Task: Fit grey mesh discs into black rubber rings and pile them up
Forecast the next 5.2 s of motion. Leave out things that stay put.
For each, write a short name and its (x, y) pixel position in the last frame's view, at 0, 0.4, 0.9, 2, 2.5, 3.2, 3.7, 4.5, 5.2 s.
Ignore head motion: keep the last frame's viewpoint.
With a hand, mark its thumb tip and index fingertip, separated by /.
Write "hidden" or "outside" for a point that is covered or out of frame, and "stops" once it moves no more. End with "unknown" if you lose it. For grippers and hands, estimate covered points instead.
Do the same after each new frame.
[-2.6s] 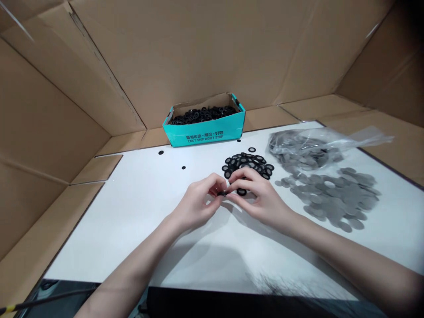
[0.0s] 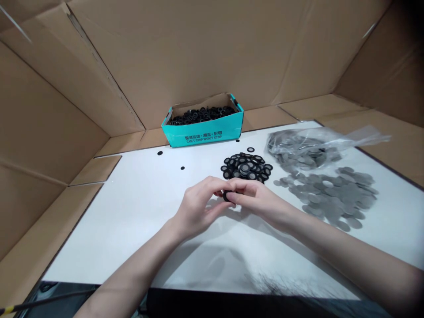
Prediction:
black rubber ring with grey mesh: (227, 195) (230, 188) (245, 169) hidden hidden hidden hidden hidden hidden
black rubber ring: (160, 153) (160, 153) (160, 153) (175, 156) (227, 194) (226, 202) (215, 196) (219, 196) (221, 200)
small black rubber scrap: hidden hidden hidden hidden hidden (229, 197) (248, 149) (240, 151) (240, 151)
left hand: (232, 202)/(233, 191) (225, 195)/(229, 179) (176, 163)/(178, 157) (175, 157)/(176, 150) (224, 192)/(217, 183) (229, 199)/(222, 193) (216, 194)/(219, 193) stops
right hand: (223, 194)/(225, 200) (230, 186)/(231, 190) (248, 165)/(248, 164) (238, 179)/(231, 182) (228, 192)/(227, 193) (229, 194)/(233, 200) (251, 148)/(251, 151) (309, 175)/(306, 176) (315, 173)/(306, 176)

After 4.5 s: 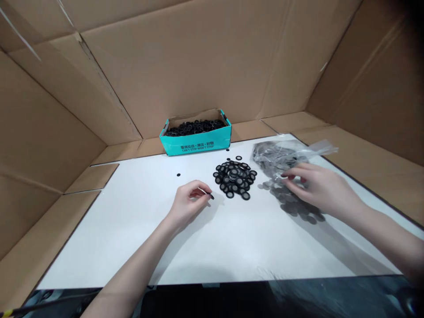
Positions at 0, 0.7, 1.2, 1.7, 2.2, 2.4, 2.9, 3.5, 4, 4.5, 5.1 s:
black rubber ring: (211, 195) (212, 198) (212, 198) (214, 195) (215, 193) (217, 194) (221, 194) (218, 195) (218, 198) stops
grey mesh disc: hidden hidden (287, 177) (232, 183) (216, 193) (218, 193) (221, 196) (219, 198) stops
left hand: (209, 197)/(210, 195) (210, 198)/(212, 197) (210, 198)/(212, 197) (216, 199)/(214, 195) (218, 198)/(212, 187) (220, 200)/(215, 189) (221, 199)/(218, 187) (219, 198)/(217, 188) (219, 199)/(219, 190) (216, 200)/(217, 196) (216, 202)/(214, 197)
right hand: (285, 179)/(284, 180) (291, 178)/(285, 180) (289, 179)/(287, 177) (235, 184)/(235, 187) (219, 190)/(220, 193) (220, 191)/(218, 192) (221, 195)/(225, 202) (221, 198)/(224, 203) (221, 200)/(221, 205) (222, 200)/(226, 205) (222, 200)/(226, 206)

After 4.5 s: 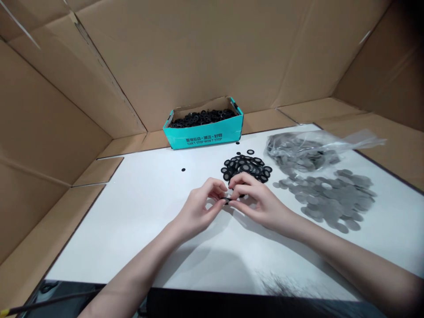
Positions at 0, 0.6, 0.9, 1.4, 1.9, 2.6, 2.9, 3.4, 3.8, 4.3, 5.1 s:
right hand: (231, 200)/(235, 206) (231, 200)/(235, 207) (231, 200)/(235, 206) (231, 200)/(229, 202) (230, 201)/(236, 208) (229, 200)/(230, 204) (230, 201)/(237, 208) (230, 199)/(228, 200) (230, 199)/(232, 205) (229, 202)/(232, 206) (231, 200)/(235, 207)

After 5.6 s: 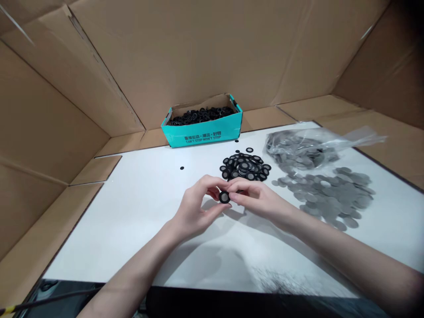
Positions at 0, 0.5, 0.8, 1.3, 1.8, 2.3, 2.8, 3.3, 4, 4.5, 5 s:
black rubber ring: (225, 197) (228, 200) (229, 200) (249, 165) hidden hidden hidden hidden hidden hidden hidden
grey mesh disc: (225, 197) (228, 200) (229, 200) (249, 165) hidden hidden hidden hidden hidden hidden hidden
handful of black rubber rings: hidden hidden hidden hidden hidden hidden hidden hidden (202, 110) (192, 101) (165, 111)
left hand: (229, 205)/(229, 186) (232, 206)/(236, 193) (230, 204)/(240, 192) (206, 176)/(212, 164) (191, 121)/(193, 111) (222, 121)/(216, 107) unknown
right hand: (226, 196)/(227, 202) (223, 200)/(224, 203) (225, 198)/(228, 203) (251, 165)/(250, 165) (250, 164)/(247, 163) (251, 162)/(248, 159) (253, 164)/(248, 161) (250, 168)/(245, 162) (250, 168)/(246, 163) stops

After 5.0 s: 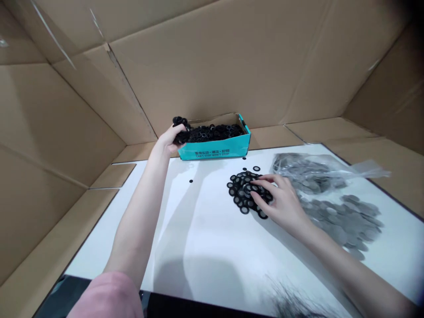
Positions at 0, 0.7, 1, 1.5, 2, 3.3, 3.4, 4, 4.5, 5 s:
handful of black rubber rings: (181, 130) (169, 174) (173, 177) stops
black rubber ring: hidden hidden hidden hidden hidden (167, 159) (166, 157) (197, 165) (224, 194) (232, 203)
grey mesh disc: hidden hidden hidden hidden hidden hidden hidden (321, 203) (257, 189) (233, 202)
left hand: (188, 129)/(187, 126) (174, 174)/(170, 168) (176, 177)/(174, 167) (176, 177)/(174, 165) (173, 171)/(178, 167) (171, 162)/(172, 163) (169, 158)/(172, 158) (198, 168)/(201, 165) (227, 197)/(222, 192) (237, 210)/(232, 197)
right hand: (254, 190)/(251, 184) (253, 192)/(250, 186) (256, 187)/(253, 188) (258, 185)/(258, 188) (267, 181)/(263, 188) (320, 200)/(329, 211) (322, 200)/(332, 213) (323, 203)/(328, 209) (262, 189)/(265, 199) (235, 200)/(244, 213)

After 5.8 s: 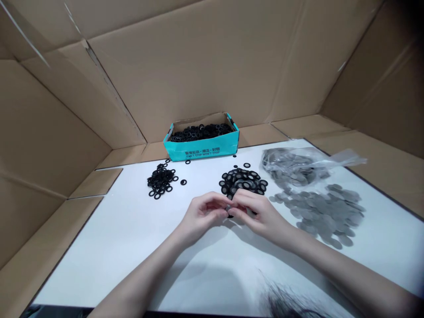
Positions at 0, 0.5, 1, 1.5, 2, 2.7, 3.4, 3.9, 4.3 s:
left hand: (229, 211)/(230, 205) (229, 207)/(226, 200) (226, 207)/(222, 203) (224, 210)/(223, 208) (221, 212)/(228, 214) (226, 207)/(227, 203) (223, 211)/(227, 207) stops

